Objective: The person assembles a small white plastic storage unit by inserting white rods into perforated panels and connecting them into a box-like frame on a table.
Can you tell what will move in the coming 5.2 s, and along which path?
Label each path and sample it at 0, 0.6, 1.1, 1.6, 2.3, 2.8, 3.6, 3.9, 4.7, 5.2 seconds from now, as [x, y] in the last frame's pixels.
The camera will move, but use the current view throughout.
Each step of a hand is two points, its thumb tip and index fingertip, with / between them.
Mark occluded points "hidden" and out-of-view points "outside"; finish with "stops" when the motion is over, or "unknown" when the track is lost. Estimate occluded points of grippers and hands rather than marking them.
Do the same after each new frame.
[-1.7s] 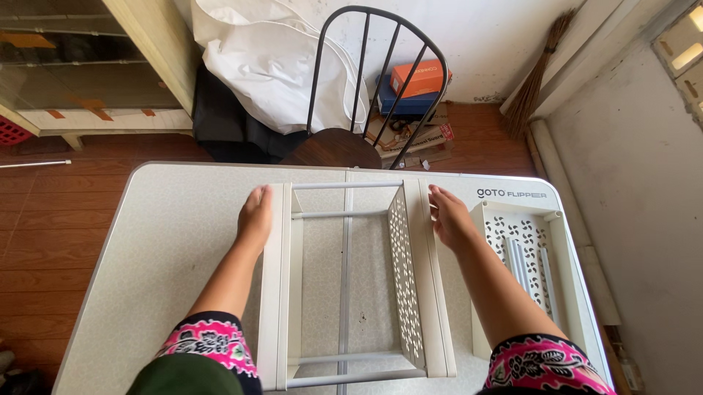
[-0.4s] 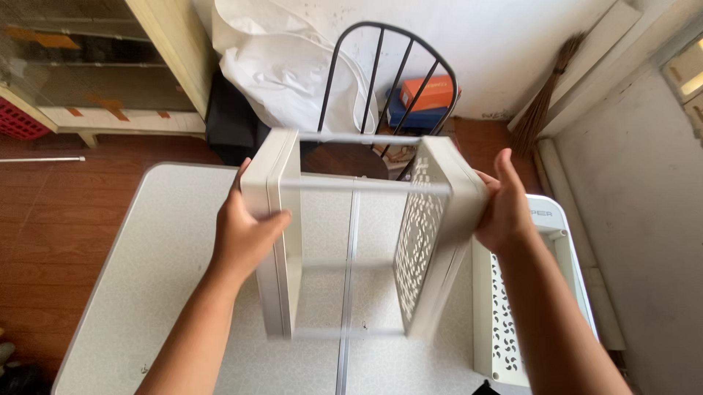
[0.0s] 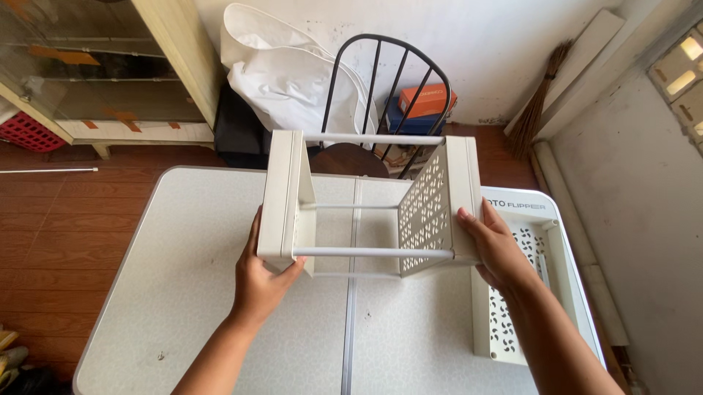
white two-tier plastic rack: [365, 208] [363, 241] [367, 245] [369, 241] [363, 240] [365, 244] [362, 232] [359, 240] [357, 267] [371, 300]
left hand: [305, 256]/[269, 206] [264, 271]/[234, 217] [403, 190]/[392, 184] [404, 182]/[396, 184] [276, 192]/[264, 169] [260, 207]/[257, 191] [253, 236]/[271, 226] [283, 310]/[275, 290] [236, 265]/[266, 253] [260, 260]/[256, 223]
right hand: [459, 214]/[462, 193] [458, 252]/[455, 239] [464, 191]/[461, 181] [455, 188]/[453, 178] [462, 186]/[456, 169] [494, 199]/[476, 188] [481, 226]/[468, 207] [451, 285]/[444, 284] [450, 240]/[452, 228] [485, 213]/[467, 206]

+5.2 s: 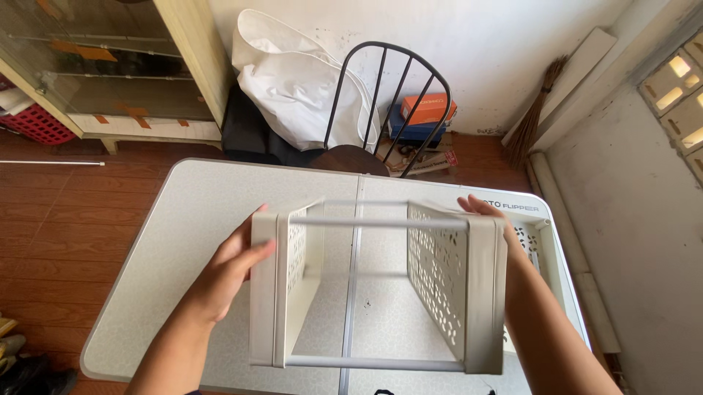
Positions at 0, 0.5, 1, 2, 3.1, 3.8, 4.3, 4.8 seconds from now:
white two-tier plastic rack: [371, 285] [366, 255] [365, 241] [365, 235] [373, 225] [363, 228] [357, 233] [363, 235]
left hand: [271, 241]/[266, 211] [285, 204]/[282, 192] [282, 204]/[277, 183] [257, 236]/[263, 216] [249, 277]/[289, 287] [307, 306]/[325, 314] [302, 294]/[311, 304] [327, 251]/[322, 229]
right hand: [477, 208]/[461, 203] [463, 208]/[442, 214] [472, 201]/[465, 185] [481, 244]/[465, 225] [405, 298]/[396, 254] [383, 304]/[368, 291] [374, 310]/[364, 305] [463, 264]/[461, 251]

